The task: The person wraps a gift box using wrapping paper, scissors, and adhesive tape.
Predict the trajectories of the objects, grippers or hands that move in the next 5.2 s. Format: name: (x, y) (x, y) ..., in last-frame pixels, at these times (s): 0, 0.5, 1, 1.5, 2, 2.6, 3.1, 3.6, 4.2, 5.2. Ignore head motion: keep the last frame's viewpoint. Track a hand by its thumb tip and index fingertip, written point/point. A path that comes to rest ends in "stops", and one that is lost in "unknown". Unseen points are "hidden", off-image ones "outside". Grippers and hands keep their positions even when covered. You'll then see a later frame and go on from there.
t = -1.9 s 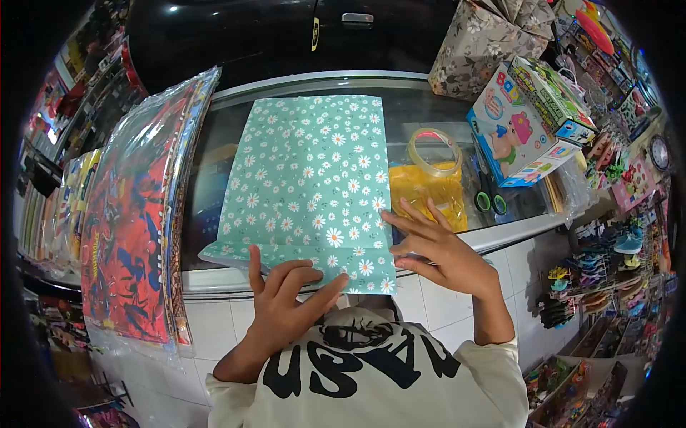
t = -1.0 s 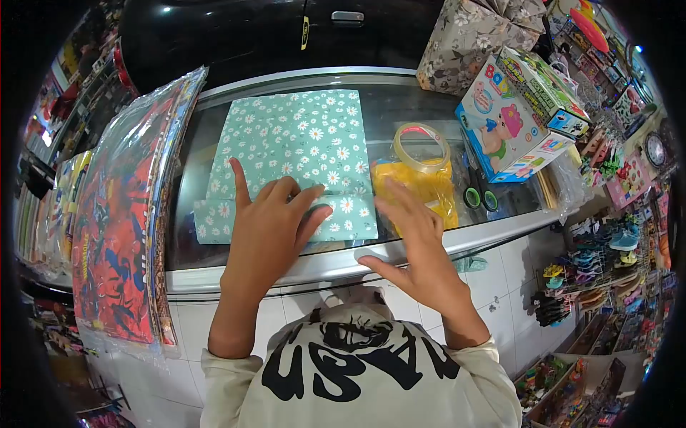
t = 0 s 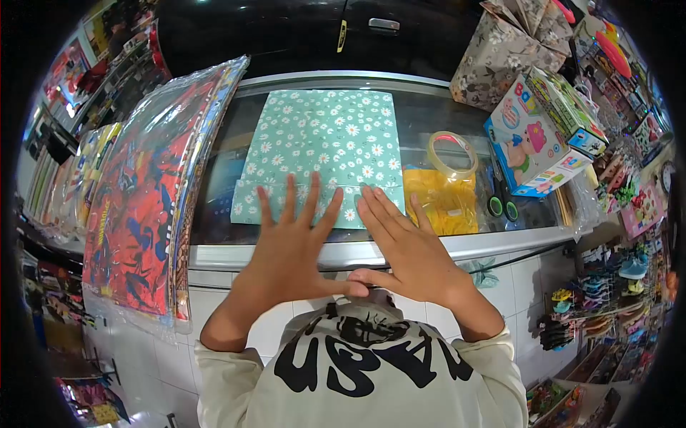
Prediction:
green daisy-print wrapping paper: (323, 157) (337, 135) (336, 134) (334, 136) (337, 134) (322, 132) (322, 136) (323, 146) (327, 147) (327, 136)
left hand: (356, 286)/(331, 189) (320, 274)/(291, 182) (348, 259)/(315, 177) (335, 245)/(311, 184) (313, 244)/(285, 181) (335, 238)/(305, 170) (329, 232)/(307, 167) (301, 209)/(292, 177) (350, 191)/(335, 184) (413, 246)/(389, 208)
right hand: (354, 277)/(365, 202) (365, 249)/(381, 172) (351, 256)/(370, 182) unknown

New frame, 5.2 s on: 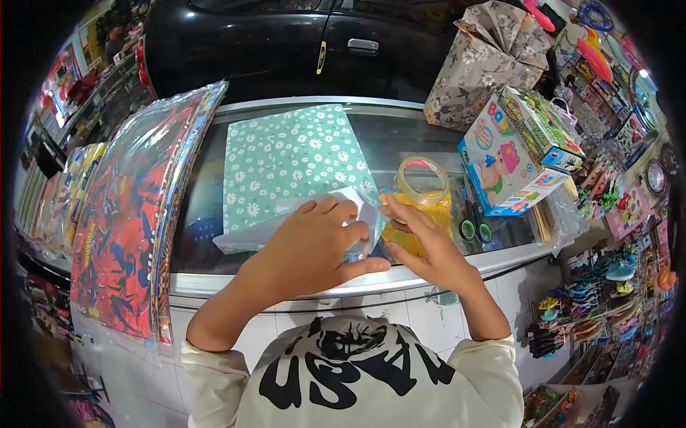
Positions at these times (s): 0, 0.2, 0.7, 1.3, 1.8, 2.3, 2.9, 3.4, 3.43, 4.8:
left hand: (379, 276)/(356, 238) (379, 277)/(353, 243) (356, 279)/(353, 223) (350, 274)/(349, 224) (280, 260)/(269, 239) (336, 277)/(331, 248) (339, 291)/(342, 271) (344, 243)/(343, 213) (344, 242)/(344, 212) (360, 241)/(346, 207)
right hand: (389, 249)/(383, 200) (381, 258)/(373, 215) (393, 248)/(383, 215) (371, 266)/(365, 224) (365, 267)/(352, 225) (361, 279)/(353, 227) (366, 279)/(353, 231) (364, 282)/(353, 240) (364, 282)/(353, 239) (386, 261)/(372, 224)

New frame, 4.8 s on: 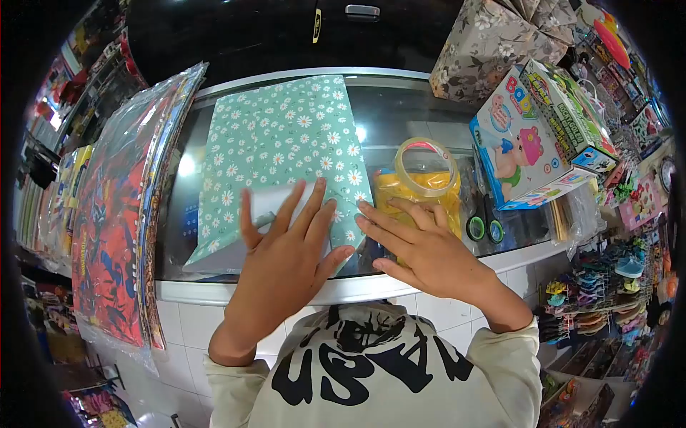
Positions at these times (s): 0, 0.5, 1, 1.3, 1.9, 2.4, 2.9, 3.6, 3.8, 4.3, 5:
green daisy-print wrapping paper: (283, 159) (280, 159) (274, 160) (274, 163) (275, 164) (282, 160) (281, 162) (278, 171) (275, 176) (269, 171) (270, 158)
left hand: (345, 248)/(329, 206) (347, 291)/(324, 244) (349, 290)/(332, 236) (349, 291)/(333, 231) (348, 289)/(334, 228) (347, 291)/(334, 233) (347, 295)/(333, 243) (209, 286)/(185, 264) (203, 273)/(183, 252) (209, 240)/(187, 200) (221, 258)/(212, 241)
right hand: (378, 266)/(362, 223) (364, 273)/(356, 226) (354, 247)/(343, 212) (347, 223)/(338, 206) (370, 216)/(328, 191) (404, 253)/(371, 222) (353, 302)/(347, 247) (366, 286)/(361, 235) (353, 286)/(347, 250) (280, 247)/(271, 224) (297, 254)/(297, 240)

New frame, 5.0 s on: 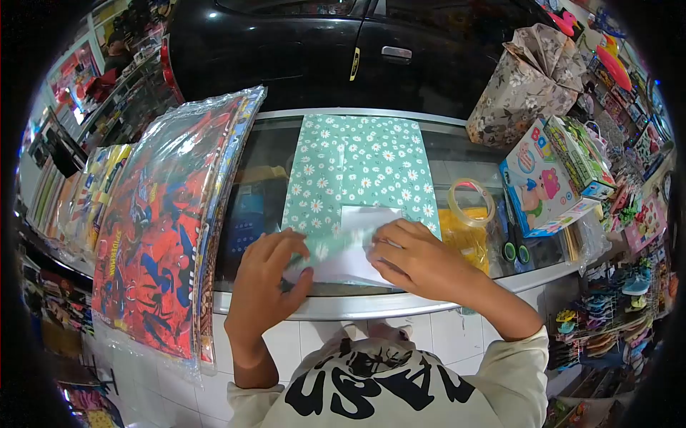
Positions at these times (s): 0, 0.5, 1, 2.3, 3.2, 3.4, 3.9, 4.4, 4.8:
green daisy-print wrapping paper: (362, 186) (361, 183) (364, 185) (358, 194) (350, 184) stops
left hand: (302, 272)/(299, 255) (308, 235)/(298, 223) (302, 266)/(288, 218) (304, 279)/(307, 242) (303, 287)/(301, 270) (304, 286)/(300, 271) (293, 280)/(286, 262) (305, 286)/(306, 252) (302, 289)/(312, 253)
right hand: (379, 270)/(379, 258) (375, 263)/(361, 234) (366, 265)/(347, 245) (354, 249)/(331, 245) (344, 293)/(318, 271) stops

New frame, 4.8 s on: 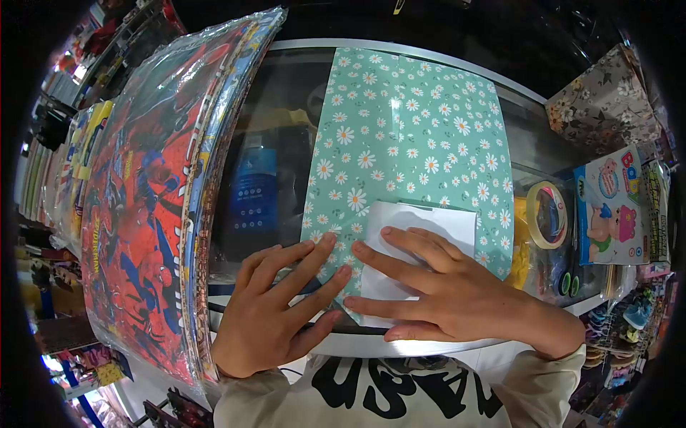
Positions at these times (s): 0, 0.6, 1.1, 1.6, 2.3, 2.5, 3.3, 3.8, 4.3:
green daisy-print wrapping paper: (412, 168) (417, 179) (420, 182) (424, 184) (426, 191) (428, 197) (429, 204) (429, 201) (423, 185)
left hand: (328, 316)/(346, 275) (325, 311)/(341, 262) (326, 311)/(340, 263) (325, 313)/(342, 260) (355, 329)/(355, 261) (374, 332)/(370, 262) (368, 331)/(361, 256) (343, 307)/(342, 280) (342, 306)/(343, 277)
right hand: (386, 339)/(355, 302) (395, 316)/(392, 276) (463, 311)/(451, 268) (437, 296)/(431, 248) (426, 309)/(414, 266) (410, 317)/(397, 272) (467, 309)/(457, 265) (386, 304)/(370, 249) (372, 284)/(364, 228)

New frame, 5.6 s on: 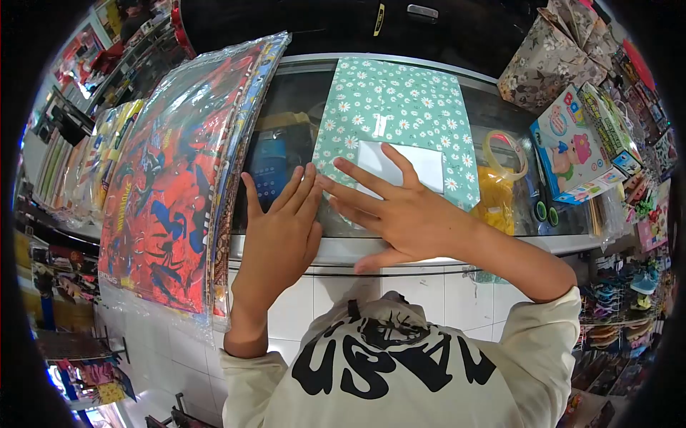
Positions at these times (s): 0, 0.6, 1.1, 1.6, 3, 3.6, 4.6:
left hand: (312, 220)/(314, 178) (317, 211)/(324, 171) (353, 227)/(359, 190) (351, 180)/(351, 158) (369, 208)/(383, 183) (375, 212)/(384, 194) (390, 230)/(394, 203)
right hand: (355, 270)/(338, 204) (455, 210)/(455, 161) (460, 234)/(455, 211) (455, 176)/(445, 149) (462, 216)/(445, 198) (444, 227)/(426, 198) (463, 228)/(457, 175)

